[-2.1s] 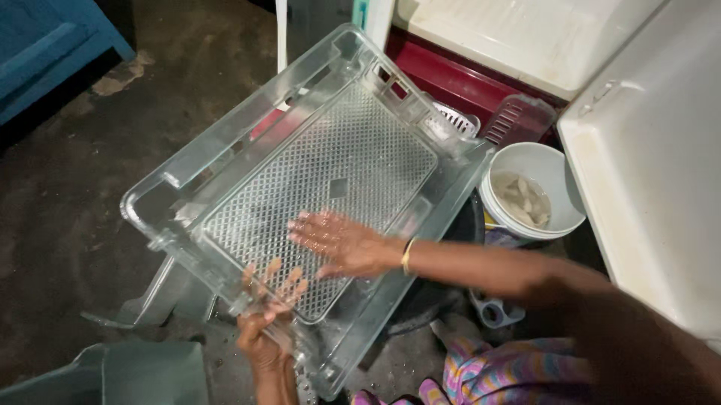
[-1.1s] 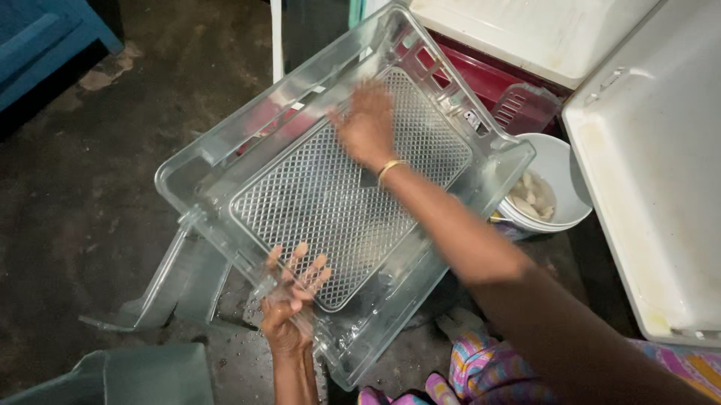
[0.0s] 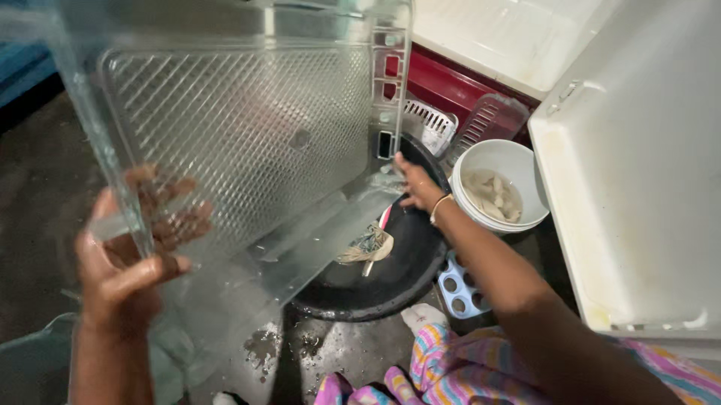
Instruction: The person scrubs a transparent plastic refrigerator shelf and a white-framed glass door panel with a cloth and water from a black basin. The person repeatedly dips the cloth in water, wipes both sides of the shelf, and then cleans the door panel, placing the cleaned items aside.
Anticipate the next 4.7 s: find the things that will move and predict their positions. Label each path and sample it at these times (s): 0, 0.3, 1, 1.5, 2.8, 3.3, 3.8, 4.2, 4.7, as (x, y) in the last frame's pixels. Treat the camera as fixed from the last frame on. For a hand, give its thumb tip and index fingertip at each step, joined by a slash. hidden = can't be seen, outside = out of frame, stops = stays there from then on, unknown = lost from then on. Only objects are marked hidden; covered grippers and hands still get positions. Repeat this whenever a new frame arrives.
transparent plastic refrigerator shelf tray: (254, 152) (281, 145) (300, 149) (275, 171) (278, 132) (281, 134) (282, 153) (302, 148) (339, 127)
left hand: (167, 257)/(151, 170) (200, 260)/(170, 127) (234, 300)/(199, 219) (200, 285)/(175, 225) (227, 240)/(204, 185) (227, 250)/(189, 186) (193, 268)/(152, 191) (207, 249)/(162, 148) (280, 210)/(250, 42)
right hand: (399, 157)/(394, 167) (385, 158)/(366, 163) (378, 195)/(376, 181) (483, 169)/(477, 173) (314, 315)/(292, 279) (343, 231)/(323, 222) (377, 194)/(385, 198) (407, 139)/(403, 132) (406, 133)/(404, 136)

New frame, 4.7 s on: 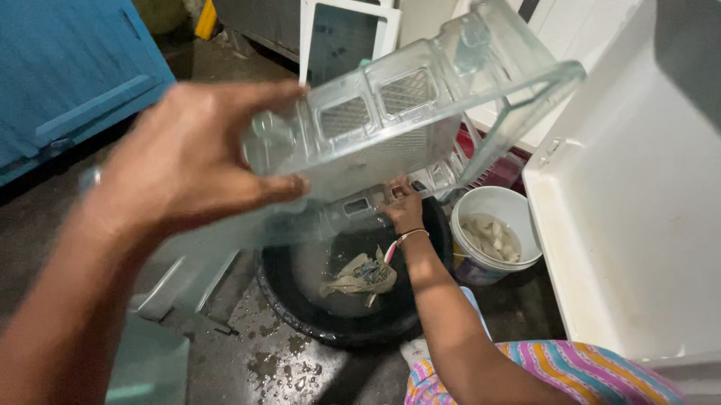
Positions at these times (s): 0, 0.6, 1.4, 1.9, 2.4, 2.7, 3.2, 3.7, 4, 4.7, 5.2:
transparent plastic refrigerator shelf tray: (344, 163) (267, 165) (283, 105) (341, 136) (328, 150) (329, 153) (319, 142) (314, 122) (380, 138) (381, 136) (339, 99)
left hand: (294, 196)/(287, 92) (211, 288)/(198, 217) (225, 182)/(218, 147) (293, 191)/(264, 163) (291, 182)/(265, 157) (283, 194)/(260, 161) (269, 201)/(248, 165) (281, 188)/(244, 143) (327, 196)/(307, 134) (309, 210)/(297, 127) (237, 235)/(201, 132)
right hand: (403, 177)/(402, 180) (383, 196)/(381, 199) (454, 194)/(448, 203) (467, 219)/(462, 223) (431, 110)/(427, 123) (393, 103)/(396, 72) (366, 224)/(374, 196) (391, 206)/(396, 198) (370, 197)/(366, 193) (358, 185)/(352, 188) (410, 174)/(406, 157)

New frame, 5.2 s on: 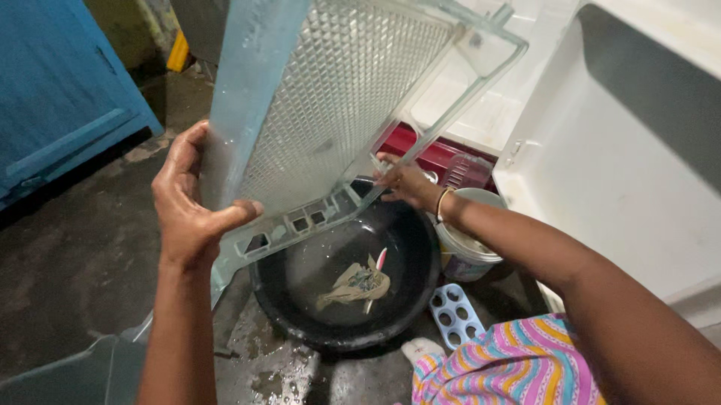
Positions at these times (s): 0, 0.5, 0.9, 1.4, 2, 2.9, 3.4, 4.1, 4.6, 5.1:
transparent plastic refrigerator shelf tray: (321, 107) (317, 142) (323, 165) (301, 174) (305, 183) (279, 164) (308, 155) (321, 164) (331, 220) (357, 241)
left hand: (254, 206)/(220, 126) (214, 225)/(213, 187) (228, 240)/(211, 199) (227, 253)/(208, 212) (234, 253)/(212, 208) (234, 248)/(214, 212) (237, 220)/(224, 190) (225, 231)/(226, 180) (244, 247)/(266, 252) (259, 269)/(288, 262)
right hand: (384, 175)/(379, 161) (399, 173)/(398, 177) (413, 166)/(414, 170) (408, 168)/(411, 162) (395, 185)/(397, 187) (388, 172)/(396, 175) (414, 120)/(420, 117) (414, 135)/(431, 128) (413, 171)/(419, 162) (403, 167)/(414, 147)

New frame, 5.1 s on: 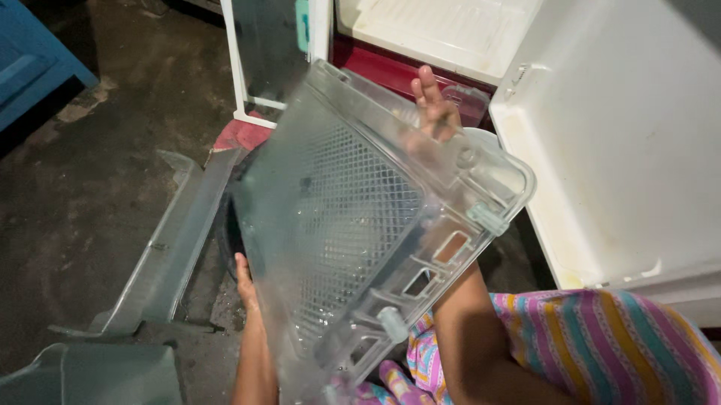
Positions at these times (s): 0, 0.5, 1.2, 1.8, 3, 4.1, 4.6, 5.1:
transparent plastic refrigerator shelf tray: (349, 225) (218, 159) (198, 143) (221, 154) (222, 142) (227, 156) (229, 144) (228, 135)
left hand: (238, 258)/(272, 242) (154, 267)/(170, 247) (137, 282)/(168, 252) (123, 270)/(143, 238) (198, 244)/(186, 251) (167, 279)/(194, 246) (168, 266)/(200, 231) (169, 259)/(203, 200)
right hand: (403, 136)/(417, 103) (432, 144)/(421, 140) (370, 149)/(374, 146) (409, 150)/(395, 152) (403, 141)/(423, 142) (365, 159)/(397, 145) (424, 170)/(418, 178) (360, 196)/(338, 182)

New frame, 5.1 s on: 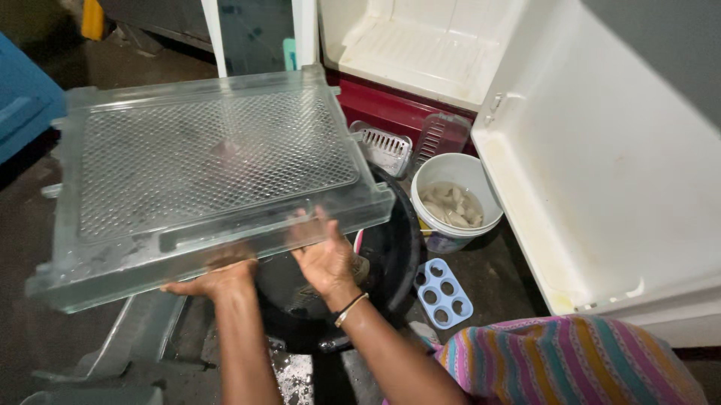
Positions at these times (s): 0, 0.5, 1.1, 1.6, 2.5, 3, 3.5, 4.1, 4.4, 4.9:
transparent plastic refrigerator shelf tray: (220, 169) (245, 146) (262, 150) (244, 183) (209, 124) (194, 121) (215, 131) (245, 199) (243, 210) (234, 219)
left hand: (161, 289)/(196, 231) (178, 281)/(206, 237) (114, 256)/(157, 232) (136, 248)/(131, 229) (93, 248)/(93, 229) (94, 259)/(93, 241) (108, 250)/(102, 224) (137, 207)/(151, 193) (140, 228)/(129, 194) (126, 236)/(107, 201)
right hand: (345, 222)/(325, 209) (323, 194)/(320, 192) (360, 165)/(349, 168) (351, 163)/(346, 152) (358, 151)/(353, 138) (353, 154)/(351, 141) (359, 151)/(357, 137) (341, 142)/(340, 129) (326, 154)/(330, 134) (322, 159)/(325, 131)

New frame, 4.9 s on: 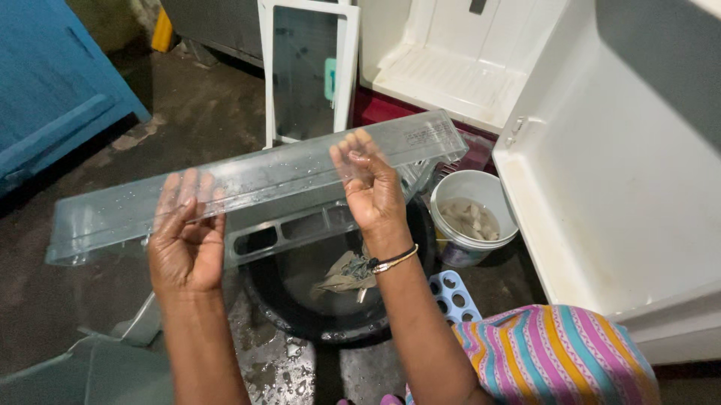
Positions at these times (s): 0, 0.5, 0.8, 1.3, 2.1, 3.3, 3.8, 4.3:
transparent plastic refrigerator shelf tray: (276, 202) (296, 199) (309, 202) (309, 196) (251, 180) (207, 183) (208, 198) (207, 205)
left hand: (190, 204)/(175, 176) (191, 215)/(199, 171) (179, 212)/(203, 175) (178, 208)/(195, 180) (170, 247)/(132, 206) (202, 245)/(176, 233) (205, 247)/(180, 241) (205, 249)/(183, 248)
right hand: (356, 158)/(361, 135) (381, 150)/(379, 132) (383, 149)/(383, 133) (388, 145)/(389, 129) (335, 148)/(339, 114) (274, 177)/(281, 172) (267, 183)/(271, 173) (268, 186)/(266, 184)

